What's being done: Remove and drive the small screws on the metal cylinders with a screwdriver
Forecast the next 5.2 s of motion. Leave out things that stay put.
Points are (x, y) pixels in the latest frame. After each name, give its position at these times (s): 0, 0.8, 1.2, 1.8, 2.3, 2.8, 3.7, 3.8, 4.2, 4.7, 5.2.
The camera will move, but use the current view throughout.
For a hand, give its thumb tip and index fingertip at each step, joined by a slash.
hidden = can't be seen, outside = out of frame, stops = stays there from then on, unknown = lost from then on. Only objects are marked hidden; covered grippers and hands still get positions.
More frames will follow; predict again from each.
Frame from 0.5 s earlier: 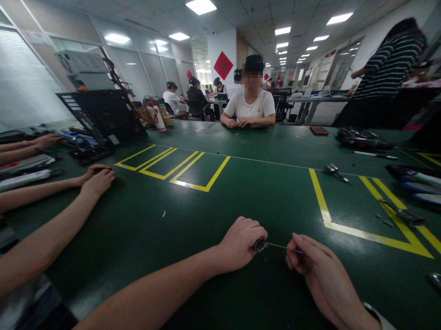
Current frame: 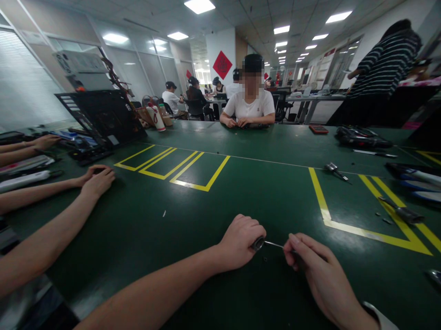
purple-handled screwdriver: (295, 250) (303, 253) (300, 250) (286, 242) (280, 241) (265, 259) (308, 216) (323, 216) (359, 213) (365, 212) (311, 215)
hollow metal cylinder with shaft: (258, 243) (255, 239) (256, 240) (254, 234) (262, 252) (254, 243) (294, 209) (308, 206) (346, 206) (346, 205) (294, 207)
left hand: (258, 242)/(261, 243) (255, 240)/(258, 240) (266, 248)/(264, 241) (274, 256)/(258, 234) (274, 272)/(276, 246) (259, 241)/(260, 236) (262, 243)/(264, 240) (262, 242)/(263, 240) (265, 242)/(266, 241) (266, 242)/(267, 241) (268, 240)/(270, 238)
right hand: (289, 235)/(285, 255) (293, 236)/(294, 257) (291, 234)/(292, 254) (275, 240)/(271, 239) (273, 244)/(268, 237) (257, 272)/(250, 244) (301, 221)/(298, 216) (313, 218)/(312, 212) (349, 216)/(347, 210) (349, 210)/(352, 207) (300, 215)/(301, 212)

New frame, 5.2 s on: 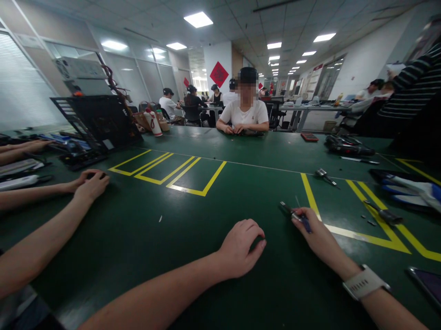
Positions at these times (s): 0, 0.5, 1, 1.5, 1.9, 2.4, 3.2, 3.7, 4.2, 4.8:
purple-handled screwdriver: (304, 218) (285, 227) (279, 224) (288, 248) (264, 232) (296, 242) (291, 255) (293, 260) (284, 270) (281, 277)
hollow metal cylinder with shaft: (288, 211) (267, 244) (262, 248) (243, 216) (238, 215) (245, 218) (256, 229) (256, 231) (253, 234) (253, 234)
left hand: (264, 243)/(266, 241) (258, 242)/(266, 239) (270, 262)/(268, 248) (247, 216)/(246, 208) (240, 211)/(238, 205) (245, 221)/(245, 209) (259, 237)/(258, 219) (258, 237)/(257, 219) (257, 236)/(257, 224) (257, 237)/(257, 224)
right hand: (294, 218)/(295, 215) (277, 228)/(277, 226) (272, 226)/(269, 226) (280, 249)/(277, 248) (255, 231)/(252, 229) (290, 237)/(279, 239) (280, 252)/(279, 266) (284, 262)/(274, 256) (277, 274)/(267, 259) (276, 278)/(262, 261)

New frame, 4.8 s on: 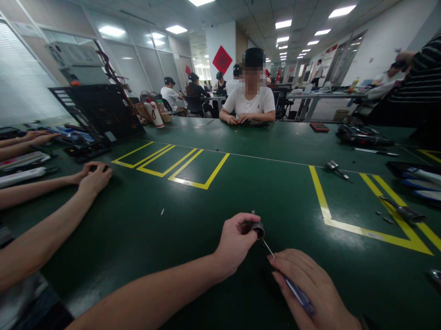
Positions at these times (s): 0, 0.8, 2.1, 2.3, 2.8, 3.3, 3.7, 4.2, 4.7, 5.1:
purple-handled screwdriver: (287, 279) (316, 266) (293, 271) (293, 270) (292, 276) (290, 282) (290, 285) (288, 284) (305, 246) (301, 252)
hollow metal cylinder with shaft: (256, 230) (255, 228) (258, 228) (259, 229) (258, 232) (259, 232) (260, 233) (260, 234) (253, 220) (254, 221)
left hand: (261, 233)/(261, 220) (258, 232)/(260, 219) (261, 233)/(262, 217) (262, 232)/(263, 220) (260, 231)/(264, 221) (261, 231)/(267, 222) (261, 230)/(267, 222) (262, 233)/(268, 224) (252, 226)/(254, 208) (256, 226)/(254, 212)
right hand: (280, 279)/(266, 262) (301, 258)/(293, 267) (286, 272)/(274, 258) (285, 270)/(274, 258) (285, 274)/(272, 261) (284, 279)/(270, 268) (286, 278)/(270, 270) (284, 277)/(267, 267) (298, 240)/(291, 246) (290, 245)/(287, 260)

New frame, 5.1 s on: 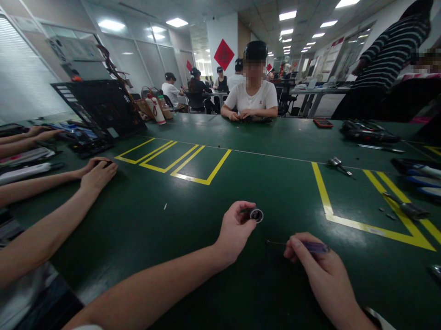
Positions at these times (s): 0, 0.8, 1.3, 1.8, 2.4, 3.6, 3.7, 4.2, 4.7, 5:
purple-handled screwdriver: (302, 246) (300, 262) (296, 271) (295, 272) (292, 267) (284, 269) (284, 268) (285, 268) (283, 260) (293, 249)
hollow metal cylinder with shaft: (256, 215) (264, 226) (262, 228) (261, 227) (261, 228) (259, 226) (260, 225) (260, 226) (243, 205) (247, 203)
left hand: (258, 221)/(255, 207) (263, 230)/(270, 215) (259, 225)/(271, 220) (260, 224)/(270, 218) (260, 225)/(269, 219) (259, 225)/(267, 216) (258, 224)/(267, 215) (258, 225)/(268, 218) (246, 207)/(251, 199) (253, 208)/(253, 197)
right hand: (292, 239)/(288, 253) (289, 266)/(280, 252) (287, 270)/(275, 258) (288, 270)/(274, 257) (286, 266)/(273, 256) (284, 265)/(267, 259) (283, 266)/(267, 260) (283, 263)/(268, 257) (283, 258)/(270, 256) (285, 252)/(277, 241)

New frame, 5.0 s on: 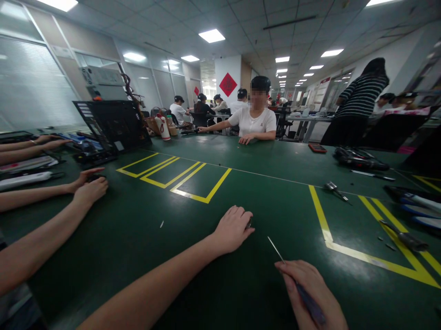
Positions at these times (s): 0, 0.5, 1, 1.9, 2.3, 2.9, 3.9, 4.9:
purple-handled screwdriver: (295, 280) (314, 254) (318, 269) (311, 276) (306, 264) (308, 263) (313, 266) (300, 262)
hollow metal cylinder with shaft: (247, 225) (262, 207) (273, 246) (275, 249) (272, 246) (275, 250) (268, 237) (269, 240)
left hand: (253, 231)/(253, 219) (270, 215)/(264, 206) (283, 255)/(280, 250) (280, 252)/(279, 253) (283, 251)/(279, 252) (282, 256)/(279, 255) (281, 251)/(275, 241) (282, 251)/(275, 246)
right hand: (286, 283)/(277, 268) (310, 246)/(303, 245) (321, 255)/(311, 273) (305, 262)/(296, 274) (310, 248)/(304, 262) (312, 247)/(309, 263) (314, 251)/(313, 267) (303, 252)/(298, 259)

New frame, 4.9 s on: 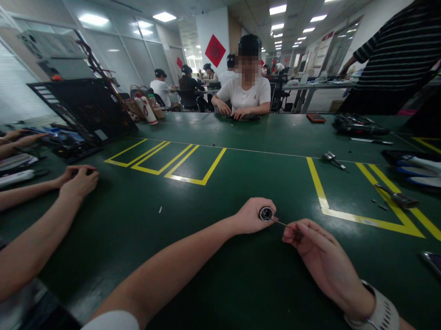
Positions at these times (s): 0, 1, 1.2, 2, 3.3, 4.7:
purple-handled screwdriver: (296, 231) (314, 219) (318, 218) (312, 219) (302, 242) (304, 231)
hollow metal cylinder with shaft: (266, 214) (266, 213) (277, 227) hidden (268, 220) (270, 225)
left hand: (279, 222)/(272, 218) (289, 224)/(275, 218) (304, 244)/(288, 234) (276, 224)/(274, 227) (271, 223)/(272, 221) (273, 225)/(272, 227)
right hand: (299, 222)/(295, 229) (321, 214)/(323, 217) (323, 212)/(324, 213) (313, 214)/(311, 215) (291, 234)/(288, 246) (299, 220)/(296, 233)

